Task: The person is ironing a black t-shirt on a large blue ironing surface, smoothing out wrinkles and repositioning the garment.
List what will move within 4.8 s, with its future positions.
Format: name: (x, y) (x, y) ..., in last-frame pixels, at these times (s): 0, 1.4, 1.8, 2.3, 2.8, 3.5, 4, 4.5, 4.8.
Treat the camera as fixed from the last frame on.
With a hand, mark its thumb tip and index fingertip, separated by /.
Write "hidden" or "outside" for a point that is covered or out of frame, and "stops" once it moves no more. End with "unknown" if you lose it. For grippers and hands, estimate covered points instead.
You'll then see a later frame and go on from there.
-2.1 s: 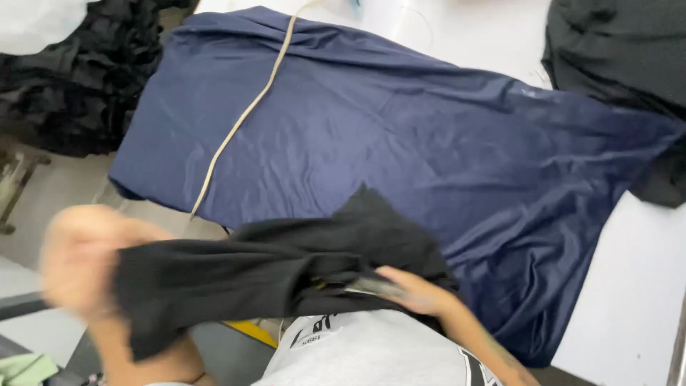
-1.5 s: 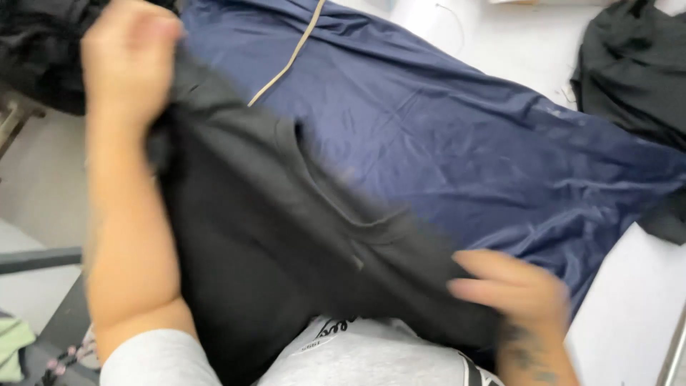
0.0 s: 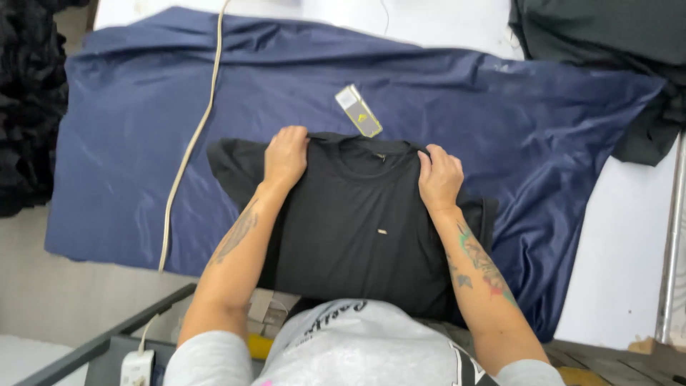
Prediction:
black t-shirt with hang tag: (359, 231) (354, 207) (357, 211) (341, 208) (357, 208) (371, 215) (363, 219) (358, 205) (360, 205)
left hand: (304, 136)/(300, 136) (428, 159)/(435, 136) (424, 156)/(433, 135) (490, 194)/(482, 180) (516, 170)/(520, 165) (424, 179)/(433, 161) (413, 163)/(421, 148) (307, 103)/(304, 97) (353, 119)/(367, 100)
right hand: (419, 151)/(425, 148) (487, 216)/(497, 211) (490, 201)/(509, 185) (435, 283)/(443, 283) (463, 241)/(494, 237) (490, 227)/(500, 230) (464, 206)/(476, 198) (402, 131)/(426, 132) (402, 130)/(424, 134)

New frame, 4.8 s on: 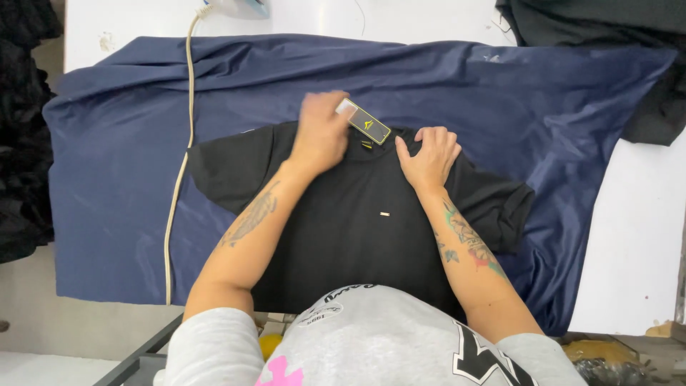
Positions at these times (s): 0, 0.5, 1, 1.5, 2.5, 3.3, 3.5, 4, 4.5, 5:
black t-shirt with hang tag: (359, 225) (360, 222) (359, 221) (360, 224) (360, 229) (359, 225) (358, 225) (358, 225) (346, 217) (336, 217)
left hand: (342, 134)/(354, 114) (370, 123)/(382, 107) (360, 126)/(369, 94) (385, 142)/(396, 136) (385, 140)/(391, 137) (388, 139)/(390, 132) (387, 139)/(388, 132) (376, 136)/(382, 126) (288, 121)/(281, 120) (229, 152)/(222, 148)
right hand: (395, 140)/(419, 142) (399, 142)/(419, 137) (418, 139)/(417, 131) (425, 142)/(420, 140) (421, 136)/(418, 139) (418, 151)/(414, 146) (419, 150)/(413, 146) (423, 153)/(418, 146) (395, 174)/(399, 154) (321, 181)/(316, 148)

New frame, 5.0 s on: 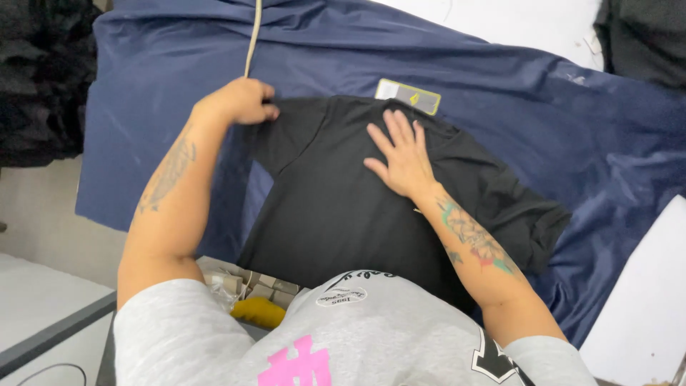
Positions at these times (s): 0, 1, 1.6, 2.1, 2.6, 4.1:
black t-shirt with hang tag: (370, 204) (362, 209) (388, 204) (385, 199) (393, 216) (392, 220)
white electric iron: hidden hidden hidden (245, 97) (328, 220) (371, 167)
left hand: (277, 110)/(269, 103) (242, 143)/(239, 128) unknown
right hand: (365, 163)/(370, 128) (327, 166)/(331, 127) (408, 196)/(424, 166) (406, 186)/(419, 156) (407, 178)/(419, 146) (443, 159)/(458, 128)

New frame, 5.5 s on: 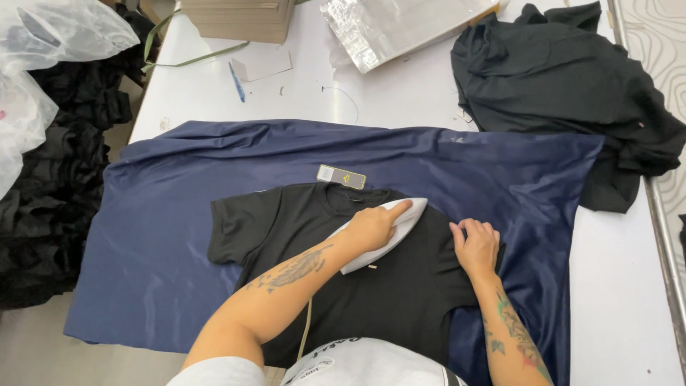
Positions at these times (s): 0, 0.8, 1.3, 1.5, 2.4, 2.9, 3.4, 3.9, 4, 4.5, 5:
white electric iron: (378, 233) (397, 238) (398, 239) (397, 239) (372, 276) (366, 282) (359, 271) (360, 275) (360, 274) (359, 274) (392, 246)
left hand: (394, 226)/(410, 201) (408, 232)/(422, 208) (410, 233)/(423, 208) (409, 235)/(421, 210) (386, 278)/(405, 252) (381, 289)/(395, 263) (368, 277)/(373, 257) (367, 280)/(369, 266) (368, 280)/(374, 263) (377, 282)/(376, 263) (413, 241)/(415, 220)
right hand: (449, 226)/(461, 230) (450, 222)/(460, 225) (456, 217)/(467, 223) (457, 216)/(468, 222) (455, 216)/(465, 222) (455, 216)/(466, 222) (457, 215)/(464, 219) (532, 52)/(538, 77) (531, 42)/(528, 65) (459, 220)/(473, 225) (483, 208)/(481, 213)

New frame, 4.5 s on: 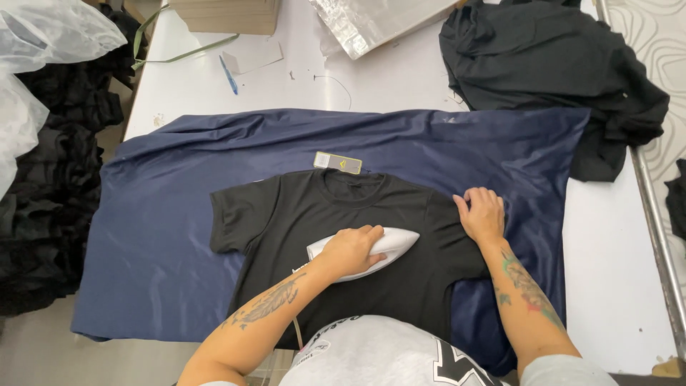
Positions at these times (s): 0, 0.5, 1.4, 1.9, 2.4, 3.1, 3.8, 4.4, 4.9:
white electric iron: (361, 252) (391, 224) (320, 272) (288, 278) (270, 295) (265, 288) (269, 303) (260, 300) (255, 264)
left hand: (379, 258)/(377, 241) (411, 217)/(412, 198) (322, 277)/(333, 256) (290, 280)/(290, 263) (266, 292)/(256, 291) (263, 284)/(257, 282) (272, 300)/(260, 293) (263, 298)/(249, 288) (259, 259)/(243, 252)
right hand: (455, 196)/(468, 200) (478, 183)/(476, 188) (421, 201)/(428, 182) (384, 208)/(390, 181) (400, 177)/(404, 177) (364, 224)/(373, 194) stops

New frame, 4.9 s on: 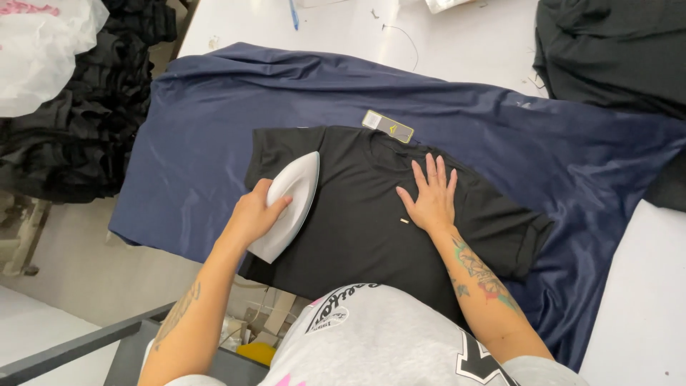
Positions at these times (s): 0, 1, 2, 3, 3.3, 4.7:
black t-shirt with hang tag: (370, 220) (368, 216) (366, 215) (350, 218) (348, 217) (330, 218)
white electric iron: (285, 206) (299, 172) (264, 153) (195, 225) (211, 257) (259, 261)
left hand: (291, 202)/(276, 192) (304, 160)/(290, 148) (259, 143)/(249, 137) (194, 228)/(185, 225) (212, 263)/(204, 263) (269, 269)/(266, 252)
right hand: (398, 189)/(413, 163) (397, 188)/(412, 162) (398, 187)/(413, 159) (352, 157)/(358, 140) (299, 124)/(304, 122) (104, 104)/(98, 82)

